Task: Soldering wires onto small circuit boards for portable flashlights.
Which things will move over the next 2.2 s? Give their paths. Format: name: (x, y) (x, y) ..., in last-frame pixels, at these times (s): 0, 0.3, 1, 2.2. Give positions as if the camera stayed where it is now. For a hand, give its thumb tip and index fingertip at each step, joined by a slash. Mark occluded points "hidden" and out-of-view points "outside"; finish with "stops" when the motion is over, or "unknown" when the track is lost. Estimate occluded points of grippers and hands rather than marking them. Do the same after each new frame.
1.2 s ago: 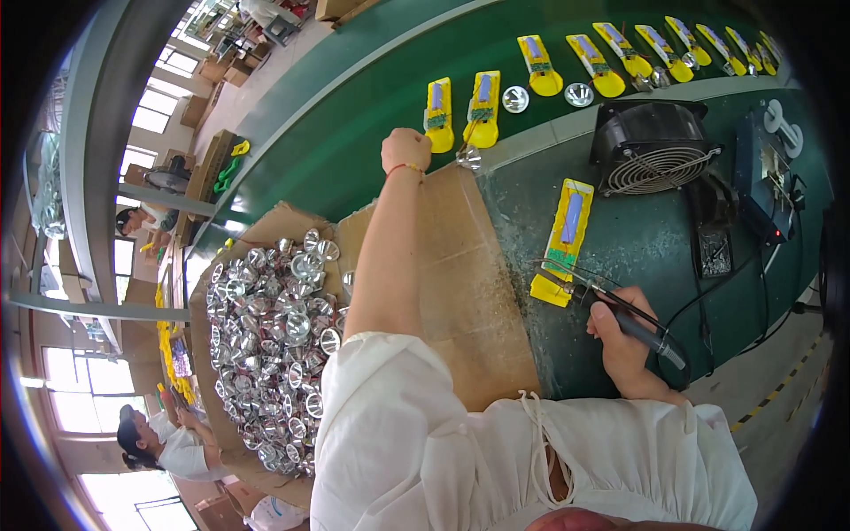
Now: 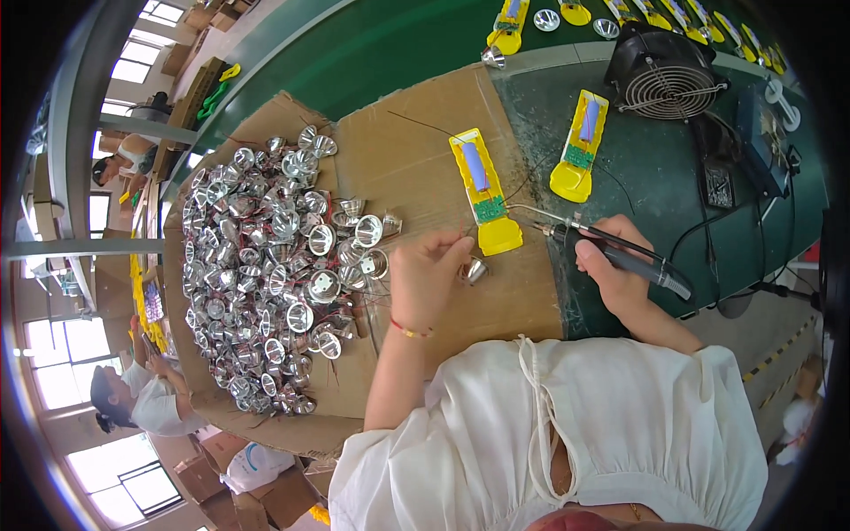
left hand: (464, 239)/(461, 235) (475, 227)/(471, 234) (477, 227)/(474, 235) (488, 228)/(485, 231)
right hand: (578, 244)/(586, 237) (562, 239)/(569, 234) (568, 234)/(576, 229) (571, 241)/(579, 236)

